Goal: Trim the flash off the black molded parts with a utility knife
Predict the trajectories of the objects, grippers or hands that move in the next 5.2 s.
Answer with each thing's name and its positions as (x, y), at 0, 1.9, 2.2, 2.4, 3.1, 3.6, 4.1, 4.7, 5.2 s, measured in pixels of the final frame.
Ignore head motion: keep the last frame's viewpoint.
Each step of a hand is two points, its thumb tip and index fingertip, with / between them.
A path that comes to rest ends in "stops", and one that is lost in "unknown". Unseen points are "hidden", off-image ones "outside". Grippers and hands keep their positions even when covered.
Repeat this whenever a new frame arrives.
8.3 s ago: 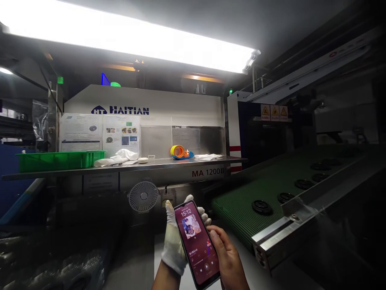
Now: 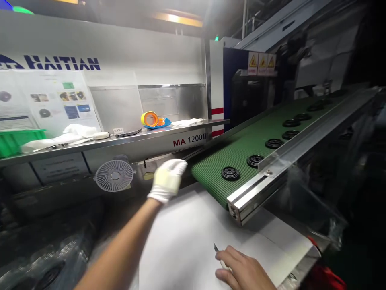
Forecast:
small white fan: (114, 176) (124, 174) (126, 175) (124, 174) (124, 171) (124, 176) (125, 174) (125, 170) (124, 175)
left hand: (184, 162)/(184, 161) (114, 173)/(103, 159) (115, 174)/(111, 161) (115, 173)/(112, 159) (112, 178)/(114, 166) (109, 182)/(114, 172) (108, 181)/(113, 168) (111, 177)/(115, 164) unknown

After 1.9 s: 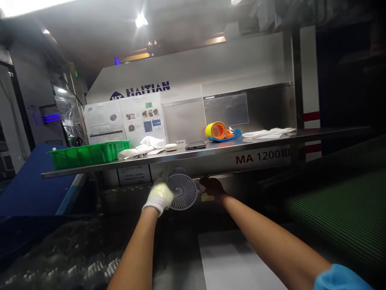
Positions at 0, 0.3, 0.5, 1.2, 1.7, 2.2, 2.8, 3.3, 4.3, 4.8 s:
left hand: (177, 190)/(167, 172) (176, 191)/(173, 175) (177, 191)/(174, 173) (174, 195)/(177, 181) (171, 200)/(177, 190) (171, 199)/(177, 185) (174, 194)/(178, 180) unknown

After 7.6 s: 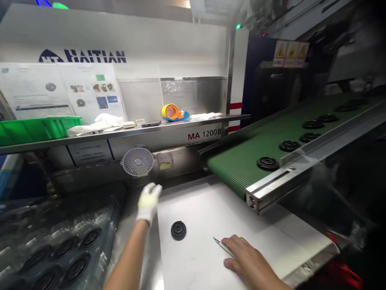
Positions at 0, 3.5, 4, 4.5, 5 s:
small white fan: (138, 162) (141, 160) (145, 159) (149, 158) (149, 158)
slim utility knife: (225, 247) hidden hidden (163, 214) (188, 245)
right hand: (229, 257)/(222, 244) (137, 147)/(133, 146) unknown

